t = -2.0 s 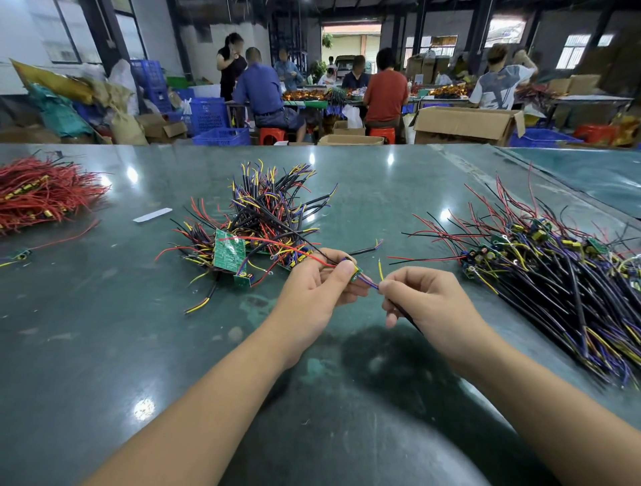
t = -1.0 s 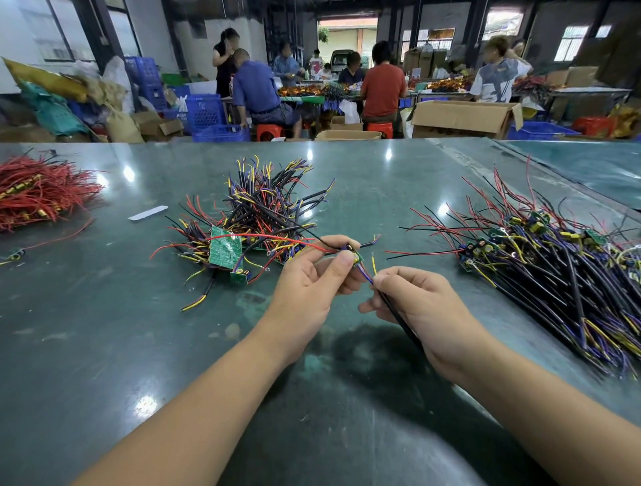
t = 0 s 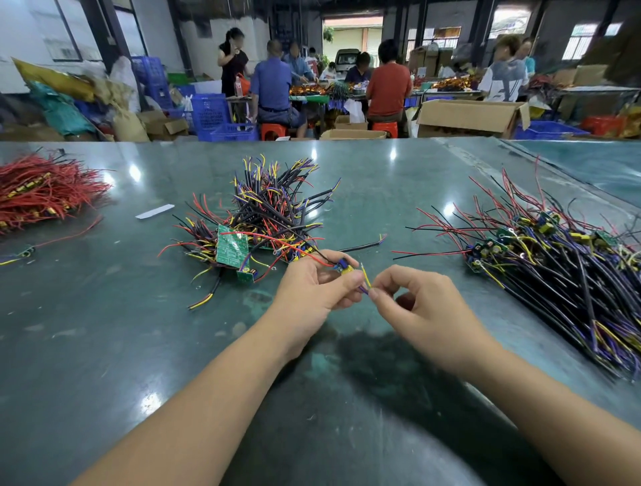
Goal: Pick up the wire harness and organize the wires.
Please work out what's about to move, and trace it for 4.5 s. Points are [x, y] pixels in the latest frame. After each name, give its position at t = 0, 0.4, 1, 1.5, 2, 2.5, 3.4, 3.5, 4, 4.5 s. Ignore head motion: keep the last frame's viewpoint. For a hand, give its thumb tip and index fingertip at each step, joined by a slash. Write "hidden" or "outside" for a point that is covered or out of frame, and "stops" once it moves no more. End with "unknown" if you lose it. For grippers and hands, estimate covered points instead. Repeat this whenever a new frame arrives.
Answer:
wire harness with small circuit board and black sleeve: [346, 268] [343, 268] [311, 252] [299, 251] [304, 249] [341, 261] [358, 286] [381, 263] [538, 230] hidden
left hand: [364, 276]/[359, 267] [364, 278]/[360, 269] [329, 250]/[324, 247] [316, 248]/[314, 245] [320, 246]/[318, 242] [361, 262]/[353, 258] [266, 220]/[298, 257] [274, 215]/[308, 250] [236, 213]/[263, 216] [277, 258]/[267, 247]
right hand: [369, 292]/[375, 306] [369, 294]/[381, 315] [374, 277]/[406, 293] [368, 287]/[395, 299] [376, 275]/[409, 295] [359, 279]/[365, 265] [387, 298]/[396, 311] [405, 274]/[414, 292] [532, 238]/[547, 244] [399, 283]/[392, 280]

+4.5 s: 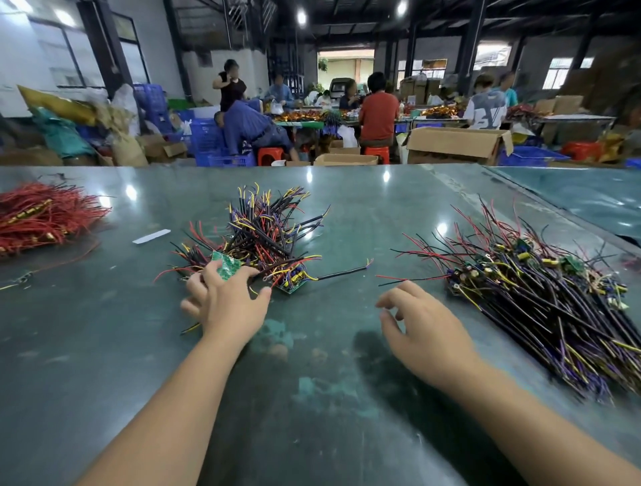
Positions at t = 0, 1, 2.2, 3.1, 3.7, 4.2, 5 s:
wire harness with small circuit board and black sleeve: hidden [337, 317] [374, 288] [351, 331] [343, 343] [344, 355] [335, 325]
left hand: [267, 283]/[258, 273] [335, 278]/[355, 283] [351, 299]/[366, 290] [352, 307]/[355, 303] [353, 306]/[336, 329] [290, 262]/[307, 273] [337, 300]/[345, 302]
right hand: [381, 308]/[375, 305] [343, 308]/[337, 310] [381, 282]/[389, 268] [348, 323]/[363, 295] [342, 332]/[347, 313] [343, 346]/[365, 324] [346, 343]/[355, 314]

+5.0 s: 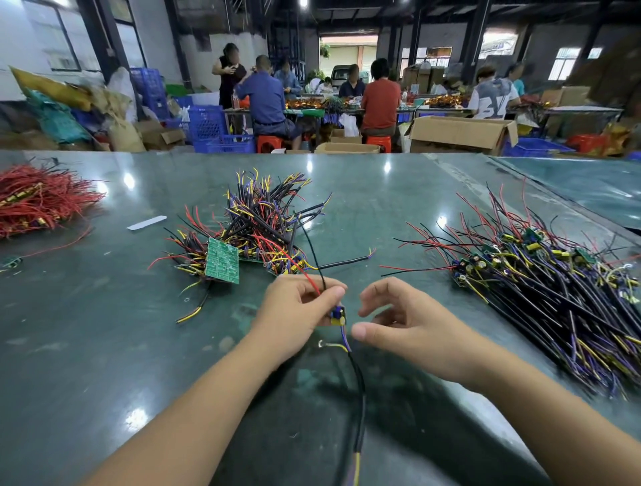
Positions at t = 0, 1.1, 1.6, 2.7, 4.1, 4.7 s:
wire harness with small circuit board and black sleeve: [337, 316] [343, 285] [343, 292] [313, 284] [314, 282] [347, 287]
left hand: [339, 290]/[348, 292] [339, 275]/[344, 270] [362, 303]/[358, 292] [326, 287]/[320, 277] [330, 288]/[327, 282] [246, 237]/[286, 251]
right hand: [349, 335]/[358, 305] [364, 299]/[372, 315] [369, 296]/[377, 313] [378, 299]/[387, 310] [367, 299]/[370, 289] [382, 297]/[378, 311]

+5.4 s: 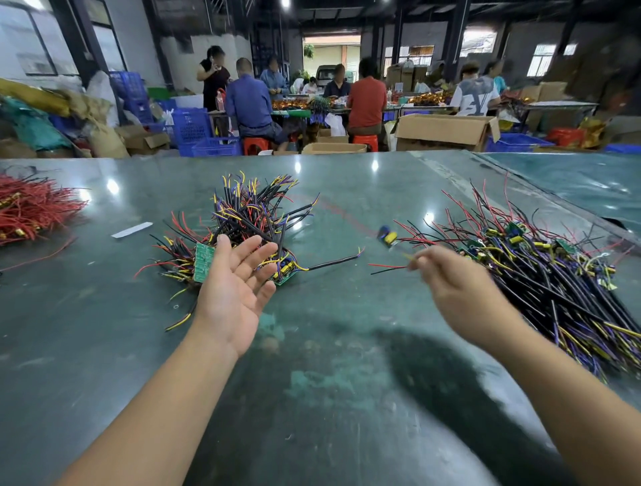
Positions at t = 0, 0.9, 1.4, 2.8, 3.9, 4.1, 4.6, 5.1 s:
circuit board panel with attached wires: [280, 267] [280, 267] [280, 267] [308, 275] [341, 288] [342, 294] [346, 302] [346, 286]
left hand: [226, 236]/[262, 238] [209, 276]/[185, 249] [238, 276]/[213, 238] [291, 266]/[294, 274] [353, 299]/[352, 283] [338, 296]/[344, 280] [348, 302]/[355, 291] [350, 293]/[353, 288]
right hand: [417, 259]/[406, 270] [393, 295]/[383, 279] [387, 297]/[375, 288] [367, 308]/[359, 289] [357, 296]/[345, 295] [361, 288]/[347, 296] [362, 295]/[345, 296] [364, 279]/[354, 279]

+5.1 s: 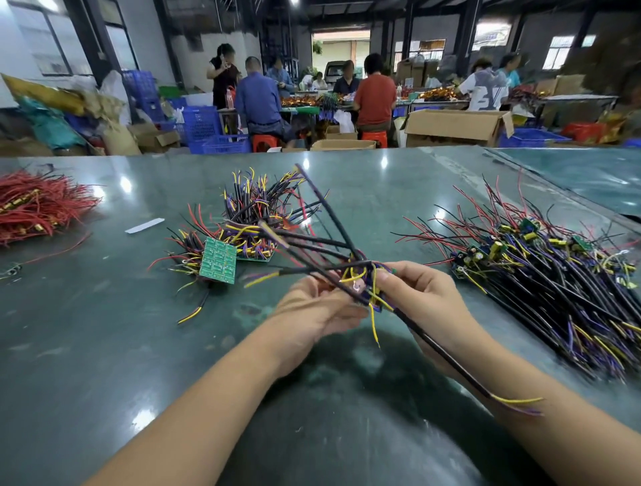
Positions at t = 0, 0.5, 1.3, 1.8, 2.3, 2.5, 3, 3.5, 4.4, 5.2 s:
circuit board panel with attached wires: [356, 283] [351, 293] [352, 296] [316, 265] [240, 246] [251, 253] stops
wire harness with small circuit board and black sleeve: hidden [369, 309] [375, 309] [394, 290] [418, 279] [402, 281] [367, 306] [370, 308] [366, 302] [365, 307]
wire harness with small circuit board and black sleeve: hidden [374, 280] [383, 284] [400, 264] [420, 255] [400, 255] [350, 286] [354, 297] [350, 288] [345, 299]
left hand: [360, 290]/[362, 284] [347, 299]/[359, 290] [349, 300]/[360, 295] [314, 267]/[318, 264] [236, 247]/[237, 268] [264, 246]/[251, 224] [363, 294]/[363, 291] [350, 310]/[365, 300] [355, 288]/[359, 293] [355, 299]/[363, 299]
right hand: [373, 276]/[363, 275] [371, 305]/[357, 291] [371, 308]/[363, 298] [390, 278]/[387, 274] [416, 258]/[417, 260] [403, 266]/[395, 255] [360, 299]/[355, 302] [374, 310]/[360, 310] [363, 300]/[356, 300] [367, 312]/[356, 307]

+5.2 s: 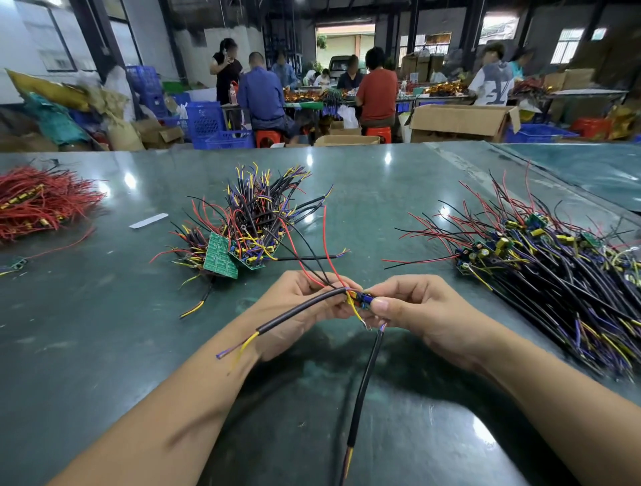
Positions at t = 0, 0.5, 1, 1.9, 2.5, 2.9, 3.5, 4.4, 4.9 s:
wire harness with small circuit board and black sleeve: [370, 303] [365, 302] [373, 288] [387, 275] [374, 282] [368, 288] [362, 292] [362, 280] [347, 270]
wire harness with small circuit board and black sleeve: [350, 295] [342, 293] [317, 260] [284, 290] [277, 278] [274, 278] [282, 307] [291, 303] [296, 301]
left hand: [359, 294]/[367, 294] [351, 294]/[366, 292] [323, 261]/[340, 258] [346, 267]/[357, 260] [364, 279]/[359, 285] [357, 266]/[340, 304] [279, 232]/[315, 247] [355, 273]/[363, 262] [338, 258]/[349, 260]
right hand: [371, 307]/[360, 303] [374, 306]/[356, 302] [378, 289]/[363, 287] [390, 273]/[378, 270] [377, 282]/[363, 283] [372, 290]/[358, 292] [367, 295]/[355, 297] [363, 284]/[364, 260] [370, 290]/[367, 299]

